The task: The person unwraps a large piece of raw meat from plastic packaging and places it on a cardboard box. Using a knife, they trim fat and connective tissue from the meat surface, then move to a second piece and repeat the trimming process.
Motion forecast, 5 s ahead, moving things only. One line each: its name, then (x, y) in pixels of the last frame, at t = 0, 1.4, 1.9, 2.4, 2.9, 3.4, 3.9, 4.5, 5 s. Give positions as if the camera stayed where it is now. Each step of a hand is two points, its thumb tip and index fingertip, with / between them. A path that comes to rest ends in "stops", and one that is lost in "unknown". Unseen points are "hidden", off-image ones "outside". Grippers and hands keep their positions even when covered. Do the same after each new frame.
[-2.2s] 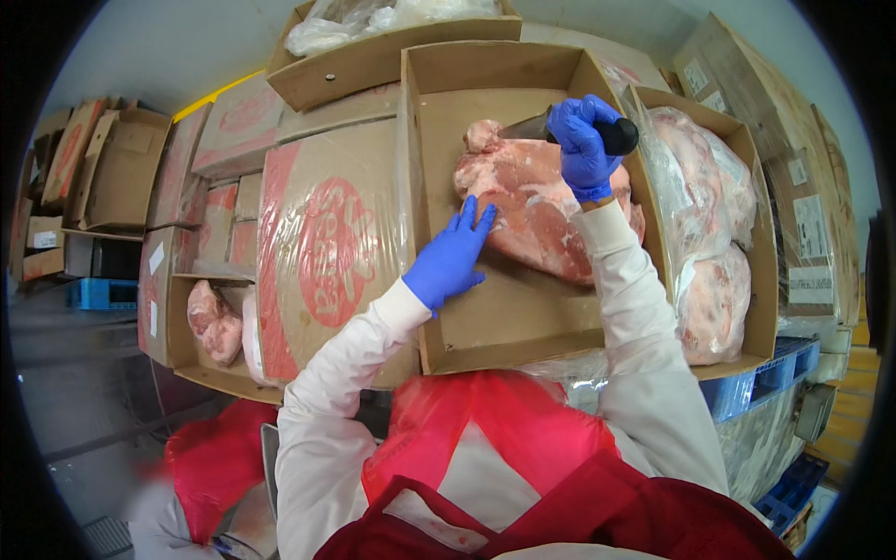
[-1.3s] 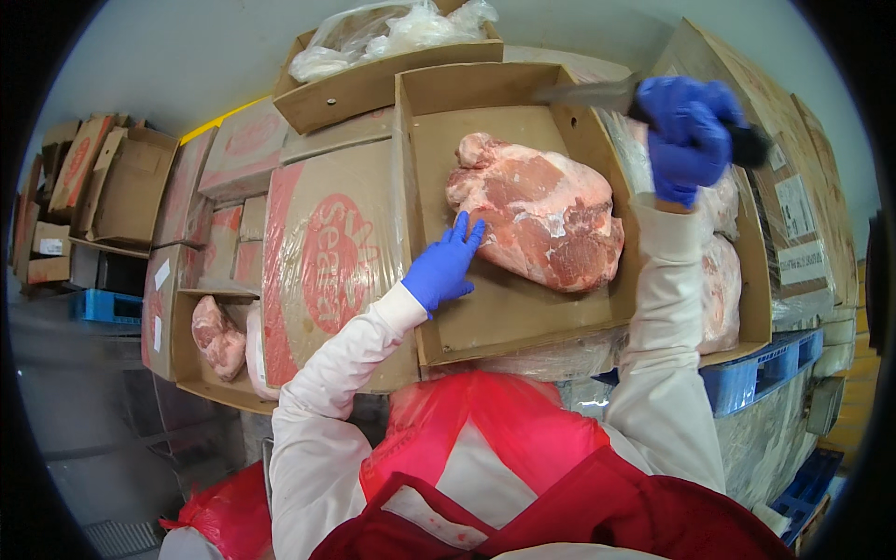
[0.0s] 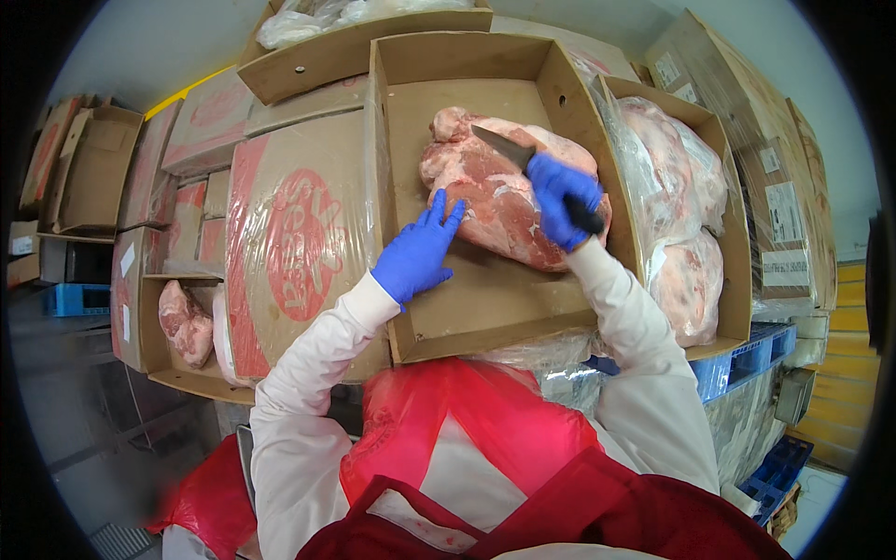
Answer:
black-handled knife: (532, 164) (554, 110) (511, 180) (556, 148) (535, 174) (569, 107) (545, 147) (562, 120) (551, 126)
left hand: (444, 270)/(460, 201) (446, 271)/(465, 207) (444, 270)/(460, 203) (446, 263)/(457, 204) (441, 255)/(456, 195) (441, 248)/(460, 180) (440, 257)/(457, 185) (436, 247)/(456, 180) (428, 252)/(452, 185)
right hand: (528, 181)/(542, 194) (578, 97)/(594, 105) (509, 218)/(519, 221) (604, 166)/(591, 157) (556, 237)/(555, 192) (607, 133)/(585, 111) (592, 187)/(569, 153) (618, 151)/(587, 116) (609, 153)/(580, 128)

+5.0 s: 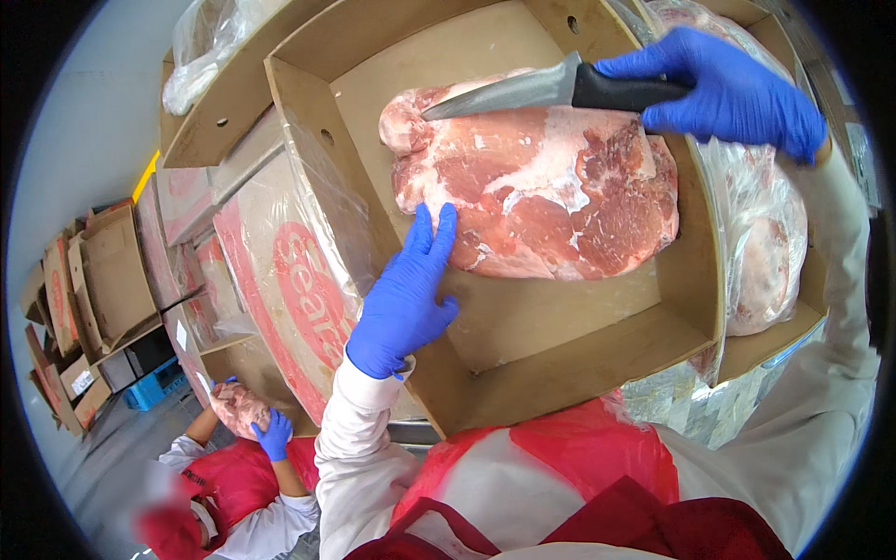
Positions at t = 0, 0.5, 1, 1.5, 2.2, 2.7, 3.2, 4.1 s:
black-handled knife: (563, 85) (538, 133) (565, 106) (552, 70) (529, 133) (563, 62) (522, 111) (577, 76)
right hand: (669, 122)/(611, 77) (625, 223)/(611, 192) (647, 194)/(631, 147) (632, 124)/(639, 108) (585, 208)/(584, 181) (636, 99)/(647, 91) (567, 180)/(572, 169) (638, 128)/(639, 115)

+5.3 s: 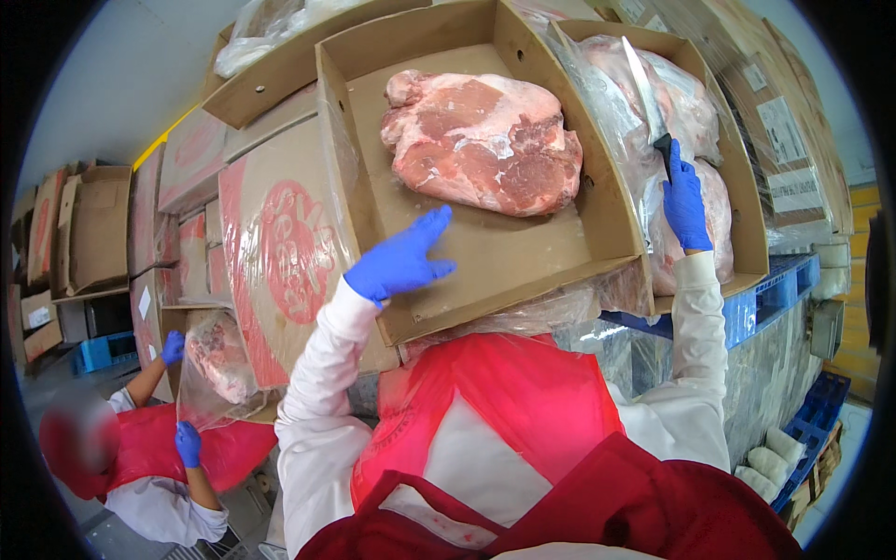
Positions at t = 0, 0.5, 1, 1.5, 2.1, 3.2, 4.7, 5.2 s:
black-handled knife: (654, 119) (618, 117) stops
large raw pork leg: (484, 144) (480, 147) (473, 146) (304, 184) (305, 268) (305, 277) stops
open cardboard box tray: (473, 171) (473, 171) (473, 171) (473, 171) (473, 171) (743, 278) (572, 477) (579, 500)
clear plastic wrap sheet: hidden hidden hidden hidden hidden (542, 314) (612, 380) (632, 389)
left hand: (449, 270)/(443, 214) (411, 87)/(412, 104) (412, 76)/(418, 91) (209, 245)/(220, 230) (287, 319)/(278, 317) (483, 311)/(403, 247) (670, 465)/(662, 457) (680, 489)/(675, 485)
right hand: (671, 188)/(675, 147) (577, 175)/(560, 185) (561, 156)/(538, 171) (388, 120)/(387, 85) (355, 237)/(325, 198) unknown

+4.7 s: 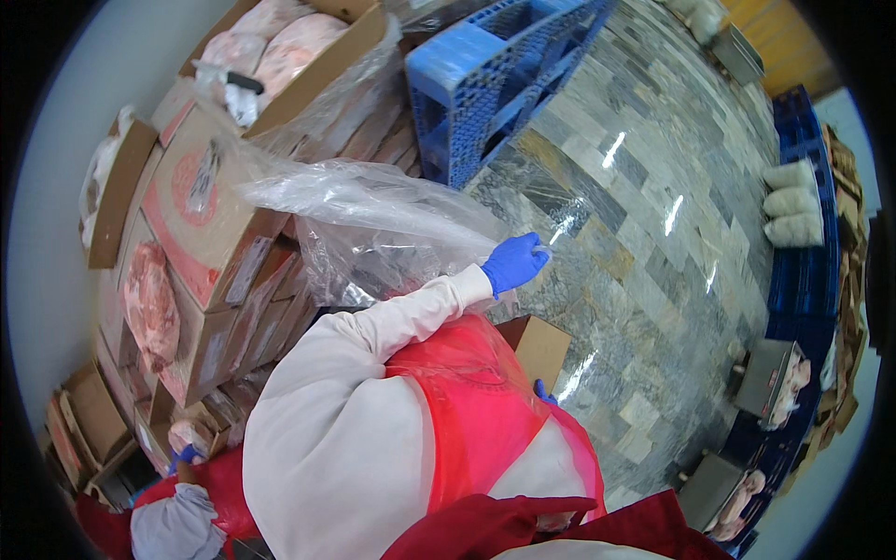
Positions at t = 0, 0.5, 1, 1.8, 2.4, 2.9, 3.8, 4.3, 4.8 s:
open cardboard box tray: (532, 353) (583, 371) (566, 405) hidden hidden hidden hidden hidden hidden
clear plastic wrap sheet: (385, 224) (468, 220) hidden hidden (436, 289) (427, 319) (247, 375) (202, 314) (64, 197)
left hand: (544, 251)/(530, 250) (655, 277)/(645, 278) (603, 226)/(598, 225) (721, 281)/(716, 282) (505, 353)/(505, 354) (509, 399)/(511, 397) (295, 434)/(290, 427) (209, 297)/(193, 283) (186, 379)/(181, 377)
right hand: (540, 377)/(540, 383) (558, 416)/(555, 429) (597, 398)/(583, 406) (845, 362)/(851, 371) (615, 297)/(603, 288) (412, 207)/(408, 208) (149, 249)/(152, 259) (196, 267)/(192, 265) (61, 155)/(59, 151)

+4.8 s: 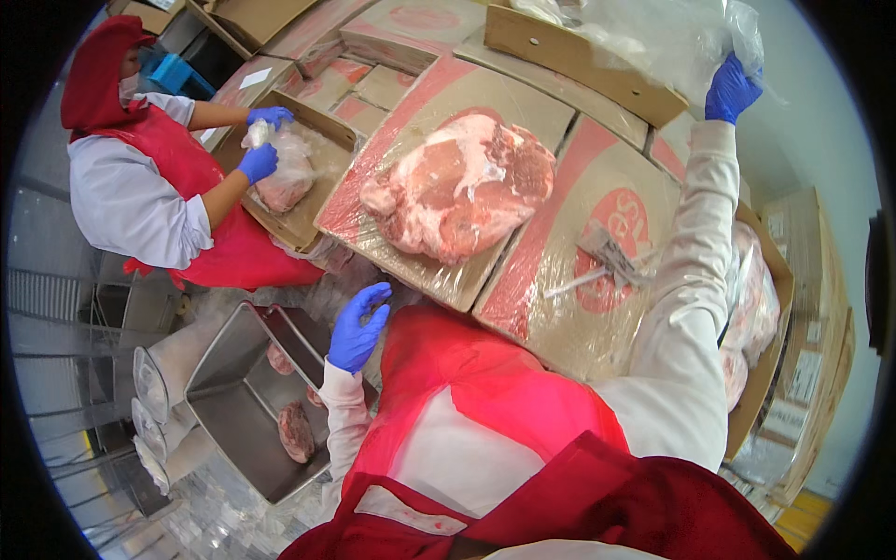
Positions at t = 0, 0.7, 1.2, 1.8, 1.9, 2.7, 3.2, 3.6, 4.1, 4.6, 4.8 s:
black-handled knife: (721, 325) (721, 325) (731, 302) (680, 264) (566, 231) (529, 143) (491, 198) (514, 178) (486, 204) (482, 195) (496, 192)
large raw pork leg: (462, 185) (467, 192) (461, 224) (469, 208) (469, 205) (462, 194) (452, 180) (461, 188) stops
clear plastic wrap sheet: (672, 39) (629, 40) hidden hidden hidden hidden hidden hidden hidden hidden hidden
left hand: (389, 307)/(385, 283) (400, 173)/(385, 170) (423, 139)/(421, 150) (400, 219)/(378, 190) (404, 205)/(382, 180) (424, 178)/(425, 162) (423, 182)/(417, 162) (421, 187)/(416, 165) (419, 183)/(416, 163) stops
right hand: (729, 45)/(733, 38) (536, 178)/(532, 187) (718, 326)/(730, 321) (670, 293)/(670, 286) (591, 275)/(594, 261) (563, 170)/(558, 160) (489, 230)/(498, 236) (520, 195)/(535, 217) (481, 226)/(493, 252) (476, 212)/(475, 238) (494, 207)/(503, 232)

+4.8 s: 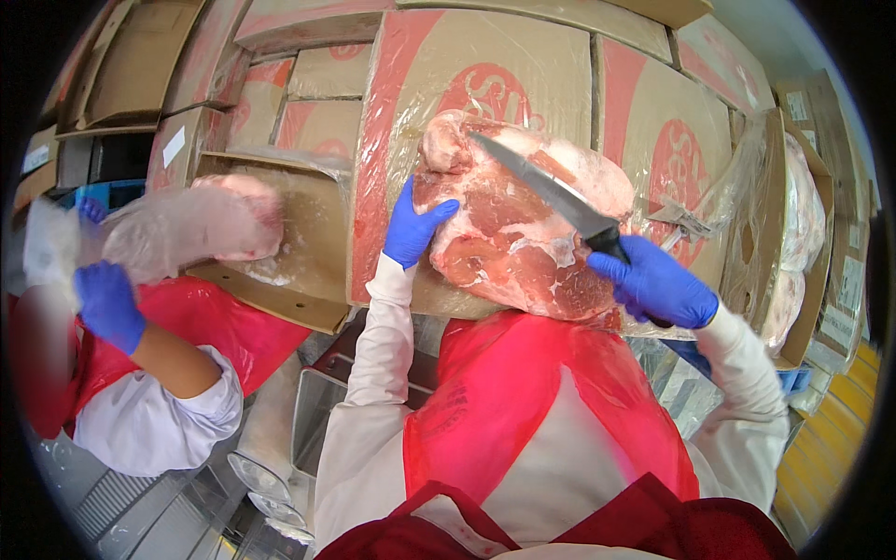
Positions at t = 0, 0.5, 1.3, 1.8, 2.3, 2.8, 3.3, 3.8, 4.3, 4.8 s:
black-handled knife: (581, 218) (596, 166) (556, 237) (592, 210) (576, 208) (599, 176) (592, 219) (604, 220) (582, 236) (592, 95)
large raw pork leg: (525, 220) (526, 214) (530, 211) (528, 220) (526, 214) (527, 218) (541, 234) (548, 229) (547, 226) (536, 220)
left hand: (457, 203)/(436, 169) (460, 209)/(434, 173) (454, 206)/(431, 169) (454, 201)/(433, 166) (458, 204)/(433, 165) (451, 197)/(419, 166) (468, 135)/(466, 123) (451, 136)/(451, 126) (419, 121)/(409, 111) (463, 197)/(432, 169)
right hand: (595, 253)/(605, 270) (616, 200)/(652, 222) (576, 258)/(586, 298) (604, 249)/(624, 272) (595, 243)/(618, 269) (606, 193)/(612, 232) (588, 258)/(591, 278) (599, 252)/(597, 272) (610, 278)/(600, 275) (605, 105)/(657, 131)

